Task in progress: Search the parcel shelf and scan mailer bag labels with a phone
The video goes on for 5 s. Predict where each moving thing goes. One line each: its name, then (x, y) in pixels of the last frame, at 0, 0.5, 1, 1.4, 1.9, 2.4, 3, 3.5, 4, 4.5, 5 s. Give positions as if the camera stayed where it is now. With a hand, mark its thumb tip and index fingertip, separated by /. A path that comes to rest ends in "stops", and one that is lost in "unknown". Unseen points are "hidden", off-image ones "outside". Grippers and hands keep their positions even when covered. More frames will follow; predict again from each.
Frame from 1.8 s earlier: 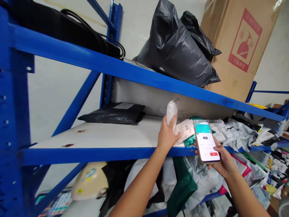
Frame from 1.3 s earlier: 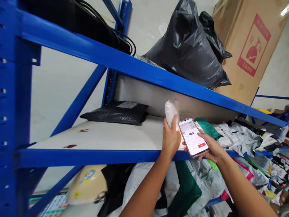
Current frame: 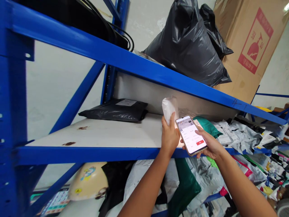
smartphone: (191, 135) (190, 133) (190, 132) (205, 140) (212, 137) (187, 122) (186, 122) (187, 123) (209, 135) (239, 162) (275, 192)
white mailer bag: hidden (171, 110) (171, 110) (180, 114) (184, 126) (179, 128) (178, 128) (179, 129) (185, 126) (192, 127) (194, 127)
right hand: (194, 132)/(189, 125) (192, 130)/(188, 124) (194, 133)/(189, 123) (213, 156)/(206, 131) (219, 131)/(205, 130) (192, 113)/(179, 122) (190, 114)/(180, 122) (191, 115)/(181, 126) (216, 149)/(208, 124) unknown

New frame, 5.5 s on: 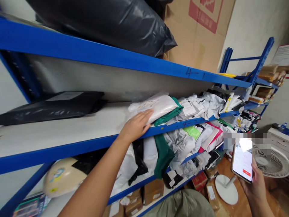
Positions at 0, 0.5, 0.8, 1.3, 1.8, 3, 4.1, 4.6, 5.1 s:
smartphone: (243, 160) (228, 180) (236, 205) outside hidden hidden hidden hidden hidden
white mailer bag: (153, 108) (156, 113) (156, 113) (156, 113) (156, 113) (156, 113) (156, 113) (156, 113) hidden
left hand: (149, 122)/(152, 112) (218, 172)/(211, 168) (228, 193)/(218, 190) outside unknown
right hand: (247, 163)/(245, 151) (240, 180)/(222, 167) (248, 200)/(223, 185) outside unknown

